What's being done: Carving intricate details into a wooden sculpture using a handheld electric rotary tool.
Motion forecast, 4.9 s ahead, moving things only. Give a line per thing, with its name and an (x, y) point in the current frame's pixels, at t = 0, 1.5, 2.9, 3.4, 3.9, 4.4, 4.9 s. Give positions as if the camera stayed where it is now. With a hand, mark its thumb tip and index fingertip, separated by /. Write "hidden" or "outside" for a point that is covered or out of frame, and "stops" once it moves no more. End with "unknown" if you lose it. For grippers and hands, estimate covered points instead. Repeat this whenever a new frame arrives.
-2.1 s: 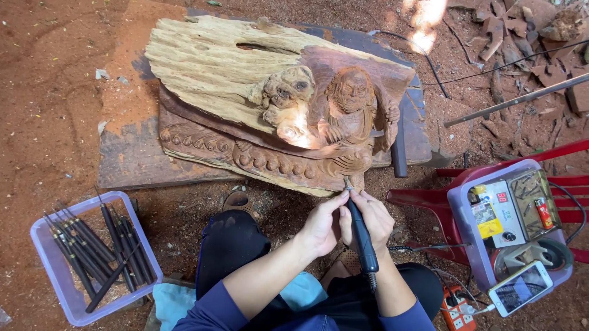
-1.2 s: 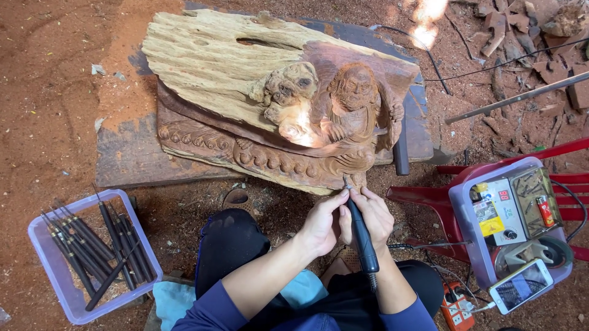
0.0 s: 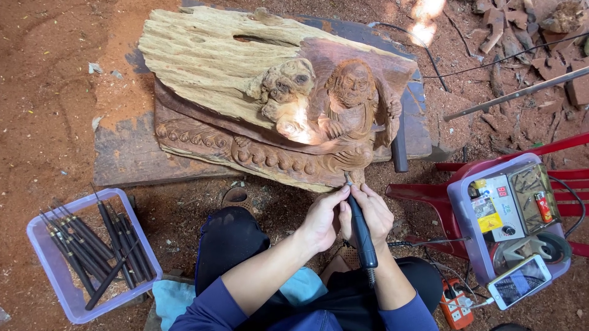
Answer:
black handheld rotary carving tool: (361, 230) (364, 232) (374, 231) (373, 230) (372, 233) (379, 240) (373, 233)
left hand: (346, 189)/(350, 193) (357, 184)/(350, 195) (359, 192)/(361, 200) (359, 190)/(360, 199) (359, 193)/(361, 200) (362, 202)/(368, 208) (358, 193)/(359, 200)
right hand: (342, 201)/(350, 187) (346, 202)/(354, 189) (356, 194)/(361, 188) (356, 194)/(360, 188) (354, 195)/(360, 189) (359, 208)/(369, 195) (355, 196)/(360, 189)

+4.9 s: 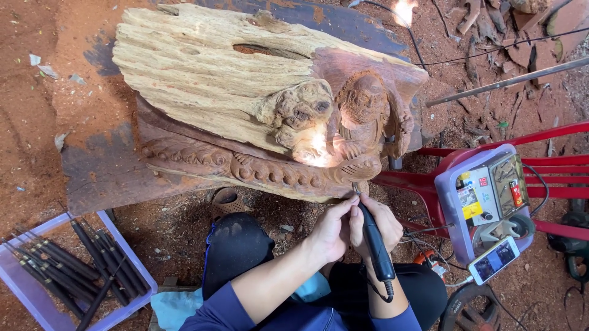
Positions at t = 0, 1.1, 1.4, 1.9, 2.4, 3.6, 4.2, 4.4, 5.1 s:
black handheld rotary carving tool: (373, 239) (370, 240) (370, 240) (372, 241) (374, 243) (379, 250) (389, 245) (416, 246) (410, 229)
left hand: (354, 195)/(355, 202) (354, 197)/(353, 206) (355, 198)/(353, 208) (354, 200)/(356, 208) (356, 202)/(355, 212) (361, 204)/(362, 214) (365, 205)/(370, 212) (378, 213)/(384, 220) (369, 199)/(381, 207)
right hand: (355, 204)/(360, 196) (354, 206)/(359, 196) (354, 206)/(358, 196) (355, 206)/(360, 198) (355, 210)/(360, 200) (360, 217)/(363, 206) (368, 213)/(371, 200) (387, 217)/(388, 206) (379, 202)/(377, 195)

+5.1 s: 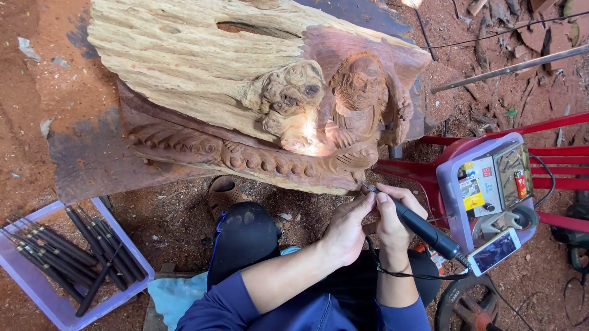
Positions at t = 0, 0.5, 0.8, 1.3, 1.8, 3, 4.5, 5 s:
black handheld rotary carving tool: (414, 222) (414, 221) (414, 220) (414, 232) (396, 228) (386, 244) (382, 220) (379, 225)
left hand: (373, 191)/(385, 199) (373, 188)/(384, 197) (373, 188)/(383, 197) (375, 195)/(384, 202) (363, 191)/(370, 197) (366, 211)/(374, 205) (349, 188)/(355, 185) (348, 192)/(354, 189)
right hand: (383, 193)/(380, 186) (382, 192)/(380, 184) (382, 191)/(382, 183) (385, 199)/(385, 189) (370, 196)/(371, 188) (364, 219)/(368, 201) (359, 190)/(359, 181) (358, 196)/(359, 184)

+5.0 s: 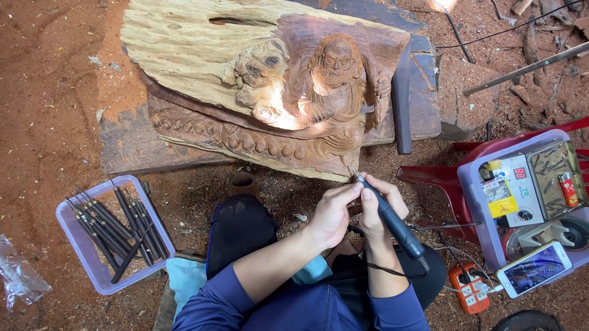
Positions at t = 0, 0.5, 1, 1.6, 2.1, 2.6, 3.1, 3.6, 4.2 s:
black handheld rotary carving tool: (391, 219) (379, 220) (381, 220) (375, 215) (378, 216) (375, 217) (375, 217) (371, 216) (376, 219)
left hand: (360, 184)/(369, 182) (355, 184)/(364, 180) (357, 188)/(363, 183) (352, 179)/(357, 175) (359, 179)/(364, 178) (359, 181)/(364, 180) (358, 179)/(365, 176) (348, 181)/(354, 177) (362, 181)/(368, 179)
right hand: (367, 186)/(369, 175) (355, 189)/(360, 179) (361, 191)/(363, 179) (359, 186)/(362, 177) stops

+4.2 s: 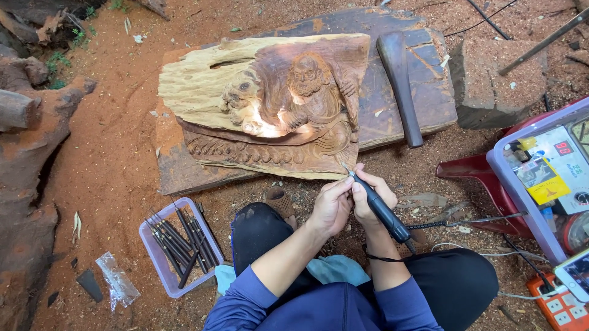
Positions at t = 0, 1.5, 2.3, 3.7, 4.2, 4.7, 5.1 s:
black handheld rotary carving tool: (379, 208) (362, 213) (314, 216) (352, 189) (371, 194) (366, 202) (398, 225)
left hand: (355, 173)/(362, 170) (348, 183)/(354, 175) (309, 178)/(324, 189) (358, 159)/(368, 167) (382, 167)/(392, 174) (369, 164)/(383, 176) (376, 189)/(397, 196)
right hand: (358, 180)/(361, 171) (335, 187)/(342, 175) (498, 282)/(498, 277) (286, 275)/(286, 256) (298, 290)/(292, 277) (320, 276)/(315, 267) (400, 243)/(440, 216)

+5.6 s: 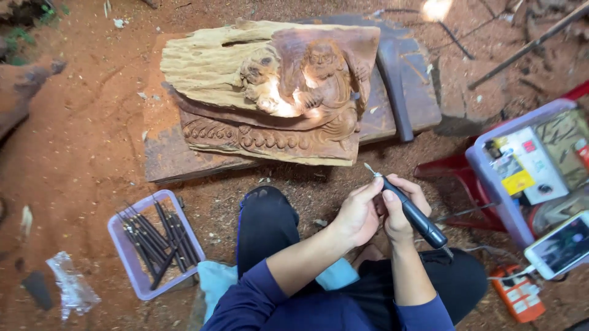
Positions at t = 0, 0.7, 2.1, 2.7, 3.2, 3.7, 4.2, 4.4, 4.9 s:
black handheld rotary carving tool: (410, 211) (377, 197) (401, 189) (398, 165) (400, 165) (399, 165) (396, 173) (397, 173) (392, 173)
left hand: (384, 174)/(395, 179) (353, 162)/(360, 170) (363, 171)/(370, 170) (357, 159)/(366, 160) (356, 157)/(363, 163) (355, 156)/(363, 162) (353, 158)/(363, 160) (351, 159)/(363, 162) (347, 157)/(360, 163)
right hand: (391, 189)/(398, 178) (355, 173)/(360, 161) (376, 178)/(369, 163) (371, 164)/(366, 153) (372, 161)/(368, 153) (373, 161)/(369, 153) (386, 170)/(380, 152) (386, 166)/(379, 155) (376, 164)/(369, 154)

